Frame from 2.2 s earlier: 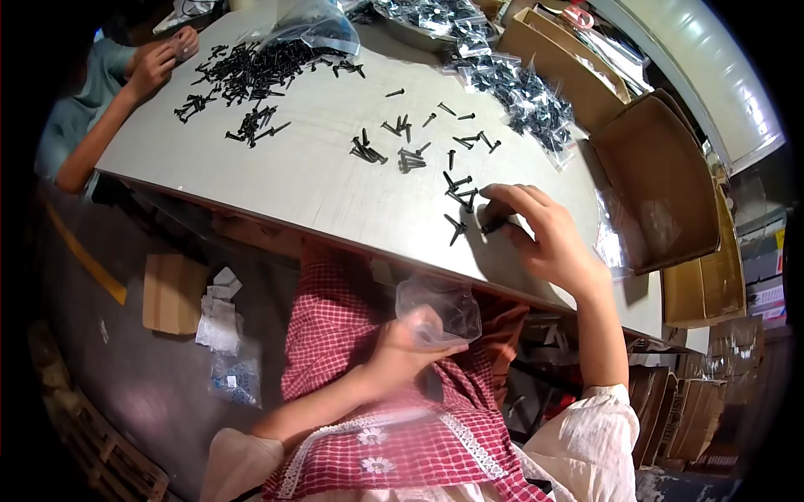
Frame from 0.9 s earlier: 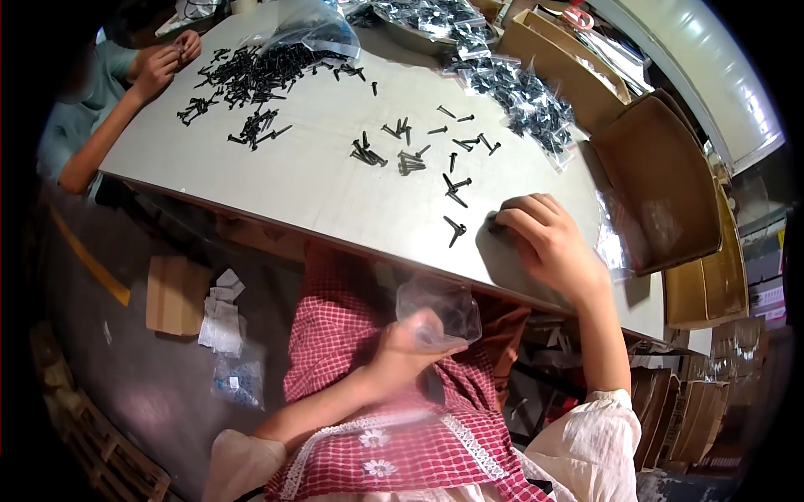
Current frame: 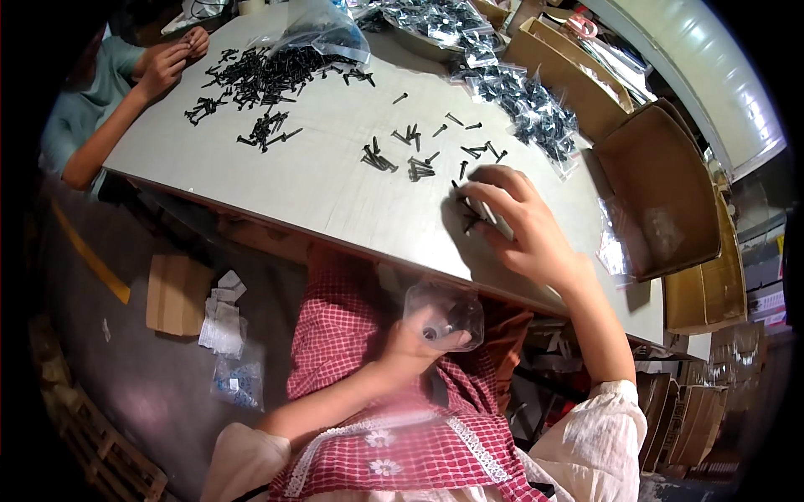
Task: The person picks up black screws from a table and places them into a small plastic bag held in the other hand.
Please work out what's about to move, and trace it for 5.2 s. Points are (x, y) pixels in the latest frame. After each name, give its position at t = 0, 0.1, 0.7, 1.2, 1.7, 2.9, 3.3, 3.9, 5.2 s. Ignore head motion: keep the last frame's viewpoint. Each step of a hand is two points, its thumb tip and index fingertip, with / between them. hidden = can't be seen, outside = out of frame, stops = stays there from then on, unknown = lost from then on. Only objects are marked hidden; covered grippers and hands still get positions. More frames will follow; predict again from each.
bunch of black screws: (482, 153) (482, 153) (482, 153) (472, 157) (452, 259) hidden hidden hidden hidden
bunch of black screws: (456, 124) (456, 124) (456, 124) (456, 124) (456, 124) (454, 158) (444, 327) hidden hidden
left hand: (468, 338)/(450, 325) (468, 340)/(446, 329) (466, 339)/(449, 333) (468, 339)/(450, 333) (470, 337)/(462, 318) (466, 340)/(446, 336) (471, 336)/(460, 298) (447, 360)/(445, 333) (466, 206)/(467, 202)
right hand: (493, 226)/(471, 196) (490, 230)/(462, 200) (534, 176)/(503, 147) (505, 175)/(467, 147) (489, 275)/(457, 256) (459, 164)/(450, 154) (488, 300)/(479, 290) (476, 346)/(458, 322) (494, 217)/(502, 200)

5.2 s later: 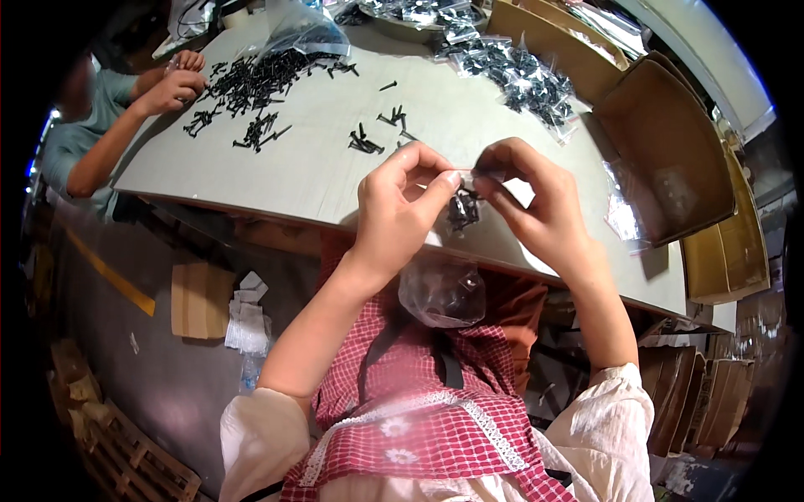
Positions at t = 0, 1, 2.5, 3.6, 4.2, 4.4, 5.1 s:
left hand: (451, 178)/(452, 174) (438, 166)/(441, 148) (468, 225)/(463, 216) (465, 226)/(468, 222) (459, 228)/(456, 230) (459, 227)/(462, 222) (446, 228)/(449, 222)
right hand: (481, 185)/(486, 167) (612, 159)/(624, 146) (487, 242)/(482, 237) (488, 232)/(493, 209) (471, 246)/(468, 217) (476, 237)/(471, 216) (463, 243)/(460, 209)

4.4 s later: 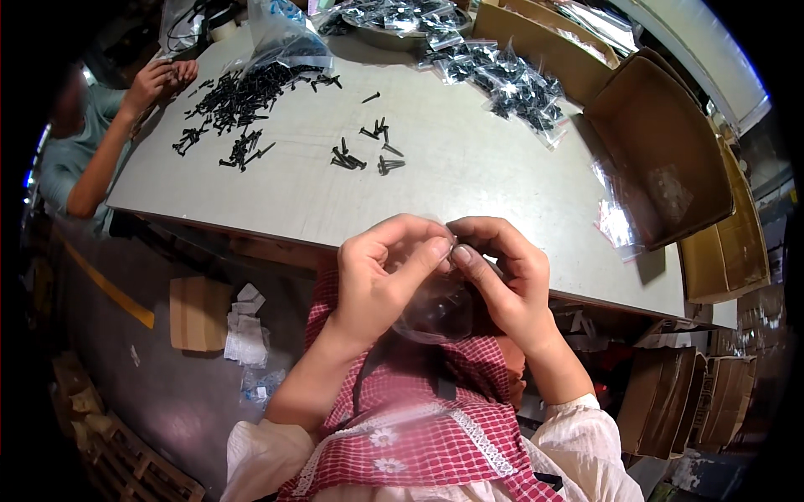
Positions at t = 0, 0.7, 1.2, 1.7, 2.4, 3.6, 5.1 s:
clear plastic funnel: (436, 314) (436, 314) (436, 314) (436, 314) (436, 314) (436, 314) (457, 309)
small clear zip bag: (448, 248) (439, 247) (440, 248) (445, 256) (430, 244) hidden hidden
bunch of black screws: (389, 162) (389, 162) (389, 162) (389, 162) (389, 162) (401, 162) (415, 165)
left hand: (442, 243)/(446, 237) (430, 244)/(433, 237) (430, 252)/(429, 243) (434, 254)/(427, 254) (410, 222)/(424, 212) (375, 306)/(357, 295) (464, 344)/(450, 333)
right hand: (461, 252)/(455, 231) (447, 258)/(442, 224) (456, 271)/(441, 231) (453, 269)/(455, 249) (453, 280)/(447, 260) (417, 167)/(408, 154) (411, 152)/(418, 140)

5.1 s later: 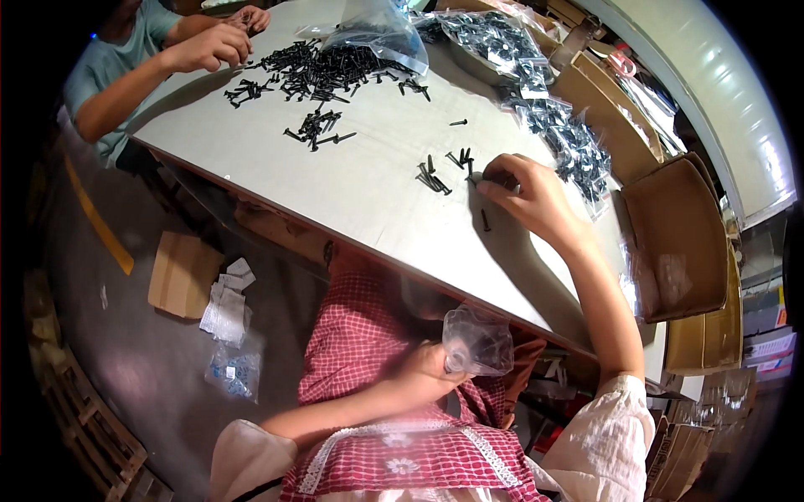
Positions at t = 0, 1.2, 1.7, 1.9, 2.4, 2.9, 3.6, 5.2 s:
clear plastic funnel: (477, 341) (477, 340) (472, 336) (455, 330) (478, 340) (478, 340) (486, 339) (487, 338)
bunch of black screws: (482, 201) (493, 209) (480, 283) hidden hidden hidden hidden hidden
bunch of black screws: (461, 159) (461, 159) (461, 159) (461, 159) (461, 159) (446, 170) hidden hidden
left hand: (476, 374)/(464, 361) (476, 370)/(464, 359) (477, 371)/(473, 357) (483, 357)/(482, 351) (484, 359)/(469, 352) (484, 363)/(468, 355) (489, 366)/(486, 340) (493, 360)/(491, 340)
right hand: (485, 190)/(492, 179) (508, 217)/(504, 185) (501, 269)/(498, 305) (506, 380)/(510, 385) (467, 133)/(460, 110) (456, 178)/(443, 162) (508, 305)/(491, 299) (501, 316)/(492, 327)

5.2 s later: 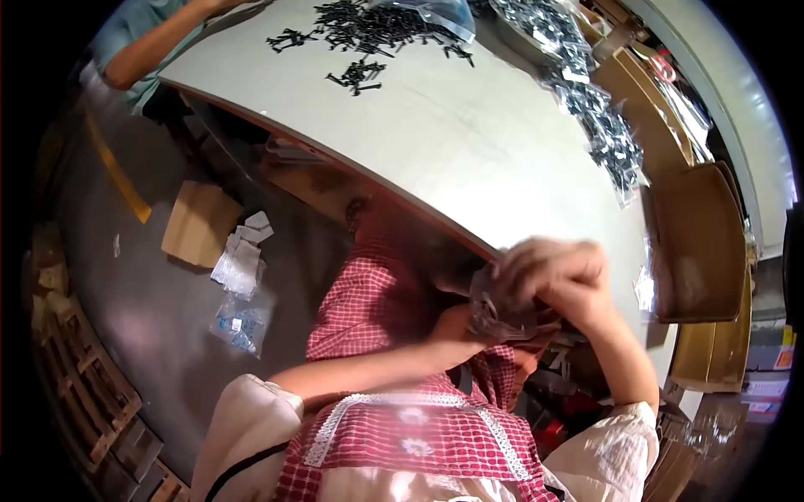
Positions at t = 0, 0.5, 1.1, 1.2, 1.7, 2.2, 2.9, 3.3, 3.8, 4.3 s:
clear plastic funnel: (502, 309) (499, 309) (497, 313) (497, 312) (495, 309) (492, 308) (466, 291) (495, 302) stops
small clear zip bag: hidden hidden hidden hidden hidden hidden hidden (420, 356) (539, 227) (542, 226)
bunch of black screws: (358, 77) (368, 66) (478, 106) (474, 107) (420, 99) hidden hidden hidden hidden hidden
left hand: (506, 332)/(506, 312) (500, 331)/(495, 316) (505, 329)/(496, 311) (505, 325)/(496, 311) (502, 326)/(491, 314) (501, 328)/(502, 302) (473, 327)/(476, 308) (448, 387)/(474, 330) (535, 210)/(539, 200) (540, 197)/(538, 196)
right hand: (524, 278)/(514, 288) (380, 129)/(370, 80) (510, 87)/(488, 79) (490, 82)/(465, 85) (432, 130)/(421, 94) (521, 288)/(508, 233) (508, 358)/(504, 323) (451, 379)/(444, 352) (562, 222)/(568, 211) (560, 222)/(566, 208)

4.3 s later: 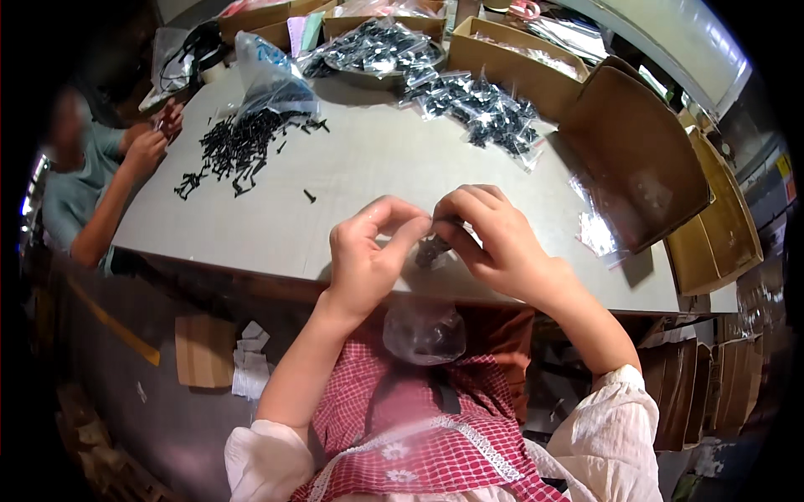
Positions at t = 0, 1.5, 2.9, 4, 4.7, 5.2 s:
small clear zip bag: hidden hidden (407, 219) (410, 221) (425, 214) (421, 222)
left hand: (419, 222)/(419, 221) (395, 205)/(396, 189) (405, 224)/(394, 223) (402, 208)/(407, 207) (418, 214)/(420, 213) (413, 218)/(413, 215)
right hand: (447, 234)/(443, 219) (585, 189)/(592, 166) (432, 225)/(434, 224) (424, 234)/(423, 211) (440, 223)/(427, 204) (437, 228)/(422, 210)

